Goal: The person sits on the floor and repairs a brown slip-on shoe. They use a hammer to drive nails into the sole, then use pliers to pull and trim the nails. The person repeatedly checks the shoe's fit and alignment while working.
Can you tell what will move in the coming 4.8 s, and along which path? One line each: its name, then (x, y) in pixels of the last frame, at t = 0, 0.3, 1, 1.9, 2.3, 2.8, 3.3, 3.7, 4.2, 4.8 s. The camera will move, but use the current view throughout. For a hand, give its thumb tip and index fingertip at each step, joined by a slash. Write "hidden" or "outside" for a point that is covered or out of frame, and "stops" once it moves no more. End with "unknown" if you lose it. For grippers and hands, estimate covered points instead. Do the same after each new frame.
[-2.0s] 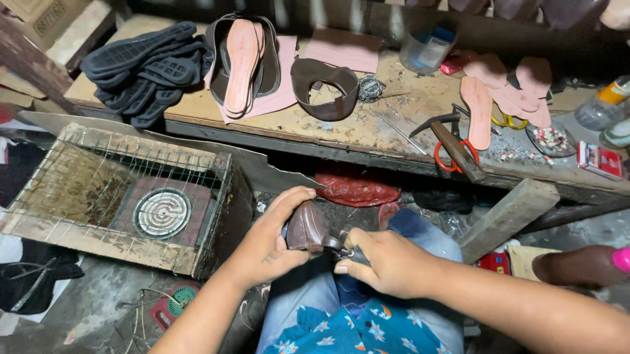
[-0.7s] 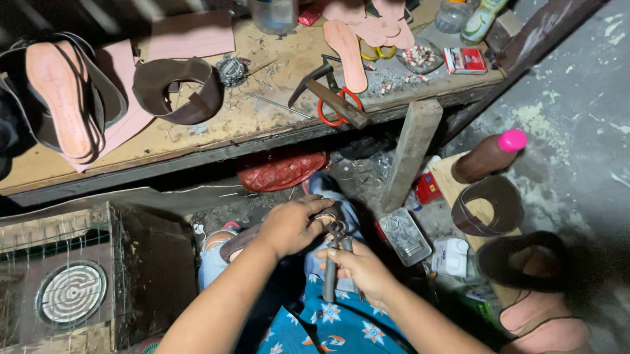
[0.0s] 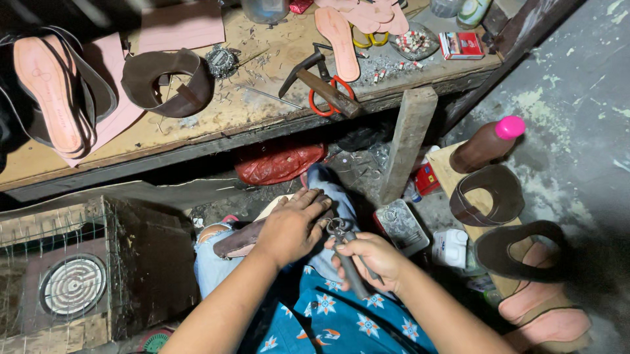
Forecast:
brown slip-on shoe on a wooden last: (264, 230) (272, 231) (245, 213) (253, 221) (281, 224) (283, 216) (283, 222) (284, 215) (215, 278) (171, 258)
metal pincer pliers: (349, 259) (359, 270) (355, 261) (345, 260) stops
left hand: (322, 225)/(328, 200) (324, 236)/(335, 211) (252, 239)/(236, 180) (267, 239)/(244, 185) (304, 235)/(305, 184) (302, 232)/(308, 176) (301, 240)/(308, 184) (302, 232)/(305, 179) (213, 293)/(186, 244) (185, 288)/(168, 238)
right hand: (343, 246)/(329, 246) (349, 259)/(340, 263) (358, 280)/(352, 242) (262, 173)/(271, 194) (313, 163)/(321, 194) (323, 157)/(325, 190) (328, 173)/(322, 194) (336, 166)/(326, 189) (239, 253)/(223, 240) (218, 274)/(211, 256)

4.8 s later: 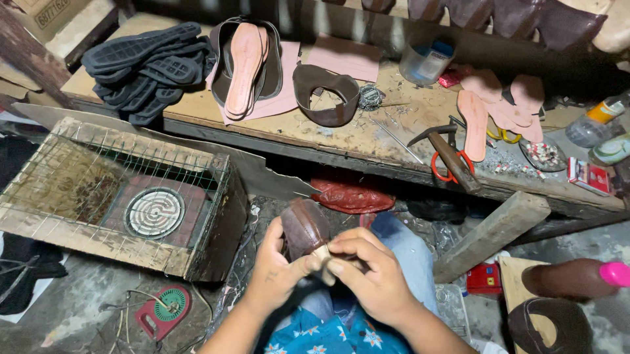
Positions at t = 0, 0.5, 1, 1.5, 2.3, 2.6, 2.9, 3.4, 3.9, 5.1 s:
brown slip-on shoe on a wooden last: (307, 236) (348, 302) (346, 302) (337, 285) (306, 283) (308, 281) (311, 280) (305, 284) (313, 285) (326, 251)
metal pincer pliers: (415, 317) (415, 317) (415, 317) (415, 317) (415, 317) (415, 317) (415, 317) (415, 317) (415, 317) (358, 299)
left hand: (319, 267)/(306, 219) (347, 329)/(356, 282) (349, 324)/(353, 283) (336, 295)/(344, 269) (301, 253)/(308, 204) (308, 242)/(301, 203) (308, 237)/(296, 213) (280, 233)/(280, 237) (321, 242)/(316, 215) (335, 269)/(322, 208)
right hand: (335, 269)/(337, 251) (373, 317)/(351, 266) (377, 317)/(342, 263) (350, 288)/(340, 249) (319, 243)/(303, 239) (321, 243)/(323, 227) (318, 230)/(313, 210) (298, 237)/(295, 218) (314, 223)/(318, 222) (365, 327)/(346, 293)

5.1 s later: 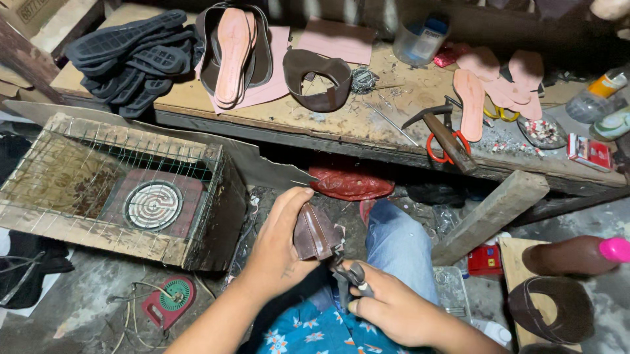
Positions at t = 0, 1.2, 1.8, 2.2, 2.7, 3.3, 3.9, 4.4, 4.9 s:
brown slip-on shoe on a wooden last: (315, 234) (306, 211) (318, 236) (344, 242) (334, 222) (307, 215) (288, 216) (287, 238) (313, 264)
metal pincer pliers: (349, 280) (331, 241) (350, 271) (381, 274) (358, 243) (339, 252) (324, 264) (408, 310) hidden
left hand: (325, 251)/(308, 190) (315, 230)/(290, 172) (325, 258)/(312, 197) (342, 257)/(336, 203) (335, 236)/(324, 183) (303, 229)/(307, 180) (292, 234)/(270, 176) (266, 189)/(267, 170) (317, 211)/(319, 188)
right hand: (357, 308)/(338, 275) (319, 255)/(321, 239) (351, 290)/(342, 283) (387, 298)/(386, 272) (339, 247)/(354, 244) (330, 255)/(317, 246) (317, 280)/(317, 271) (401, 317)/(401, 302) (359, 251)/(352, 233)

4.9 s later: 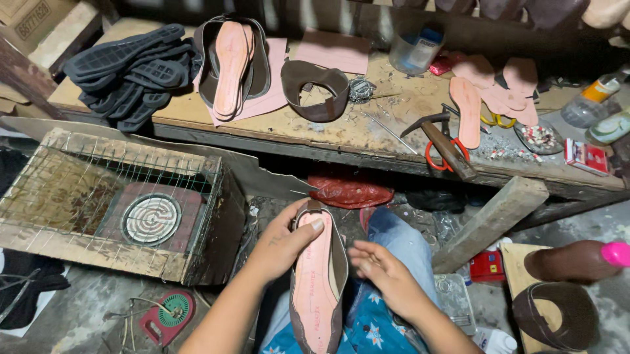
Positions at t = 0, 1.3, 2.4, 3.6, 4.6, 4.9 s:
brown slip-on shoe on a wooden last: (317, 277) (301, 278) (300, 281) (298, 275) (305, 249) (322, 245)
wooden-handled hammer: (442, 147) (442, 147) (442, 147) (436, 135) (333, 238) (346, 239)
left hand: (319, 224)/(320, 200) (303, 249)/(293, 209) (284, 221)/(289, 207) (286, 213)/(297, 218) (268, 217)/(281, 214) (284, 216)/(297, 213)
right hand: (362, 263)/(354, 244) (341, 272)/(336, 260) (345, 275)/(344, 254) (436, 147)/(454, 135) (335, 244)/(329, 244) (350, 248)/(347, 219)

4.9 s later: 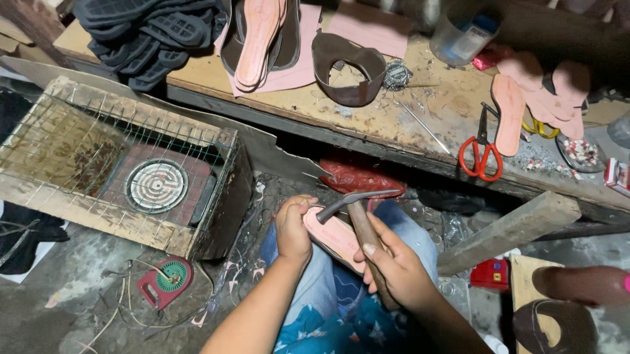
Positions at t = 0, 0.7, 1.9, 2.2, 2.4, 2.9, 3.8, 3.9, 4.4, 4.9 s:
brown slip-on shoe on a wooden last: (337, 240) (332, 241) (321, 268) (323, 270) (322, 271) (324, 275) (323, 231) (323, 234) (320, 249) (315, 243)
wooden-handled hammer: (368, 241) (364, 234) (441, 146) stops
left hand: (300, 205)/(314, 202) (298, 210)/(311, 212) (325, 227)/(322, 200) (329, 227)/(324, 201) (326, 232)/(321, 205) (306, 232)/(302, 230) (331, 261)/(314, 188) (324, 267)/(321, 191) (311, 283)/(326, 219) (313, 251)/(317, 215)
right hand: (370, 249)/(367, 216) (365, 245)/(367, 210) (356, 199)/(356, 186) (327, 205)/(325, 201) (329, 203)/(328, 202) (327, 222)/(328, 209) (351, 250)/(356, 231) (355, 256)/(358, 242) (361, 255)/(357, 215) (353, 260)/(351, 246)

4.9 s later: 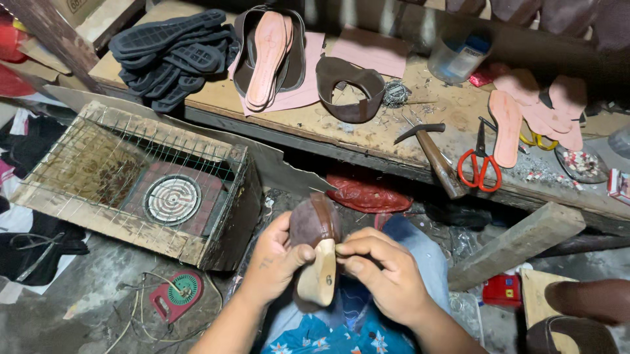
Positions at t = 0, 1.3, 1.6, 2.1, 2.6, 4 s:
brown slip-on shoe on a wooden last: (316, 246) (353, 318) (358, 322) (342, 306) (340, 306) (331, 261)
left hand: (313, 251)/(318, 221) (354, 349)/(357, 307) (361, 350)/(361, 313) (325, 276)/(329, 278) (323, 268)/(327, 277) (290, 288)/(292, 268)
right hand: (352, 262)/(350, 249) (386, 298)/(379, 297) (378, 293)/(376, 296) (374, 271)/(352, 267) (374, 269)/(368, 265) (376, 281)/(362, 253)

